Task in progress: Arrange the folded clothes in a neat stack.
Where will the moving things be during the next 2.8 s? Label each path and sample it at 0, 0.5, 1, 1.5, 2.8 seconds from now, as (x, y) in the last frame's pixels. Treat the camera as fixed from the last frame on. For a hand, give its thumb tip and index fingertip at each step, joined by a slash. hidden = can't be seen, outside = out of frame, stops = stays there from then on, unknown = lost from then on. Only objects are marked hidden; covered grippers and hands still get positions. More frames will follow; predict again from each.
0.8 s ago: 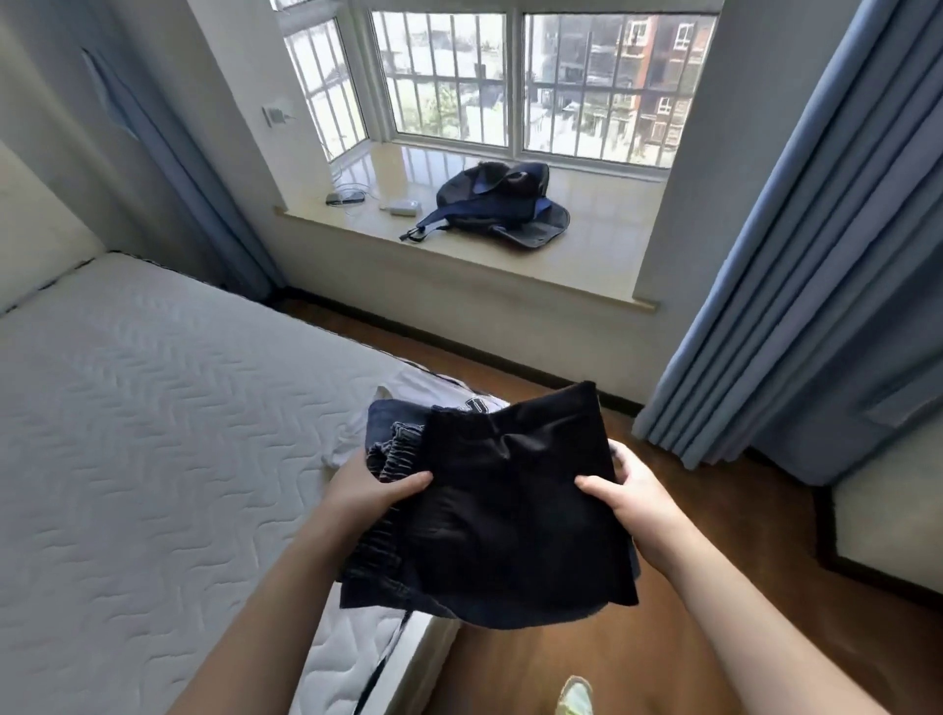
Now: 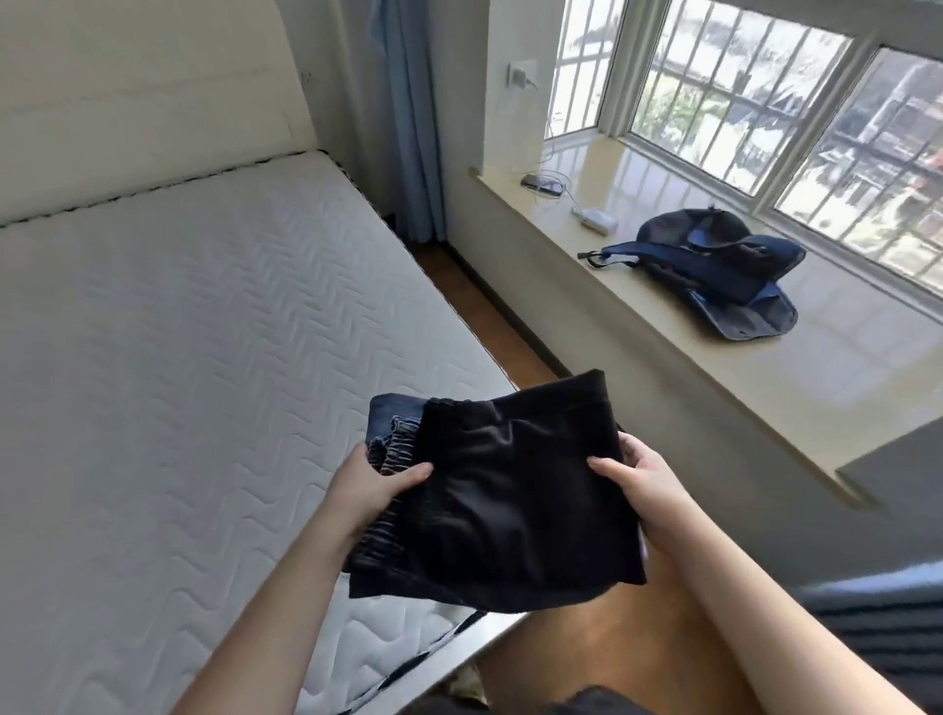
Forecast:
stack of folded black and denim pants: (498, 497) (492, 431) (460, 371) (439, 368) (431, 385)
left hand: (433, 470)/(412, 452) (439, 417)/(408, 421) (418, 366)/(389, 377) (401, 363)/(384, 370) (386, 409)/(376, 425)
right hand: (586, 461)/(587, 435) (552, 382)/(549, 381) (500, 337)/(499, 333) (480, 336)/(480, 337) (466, 375)/(490, 372)

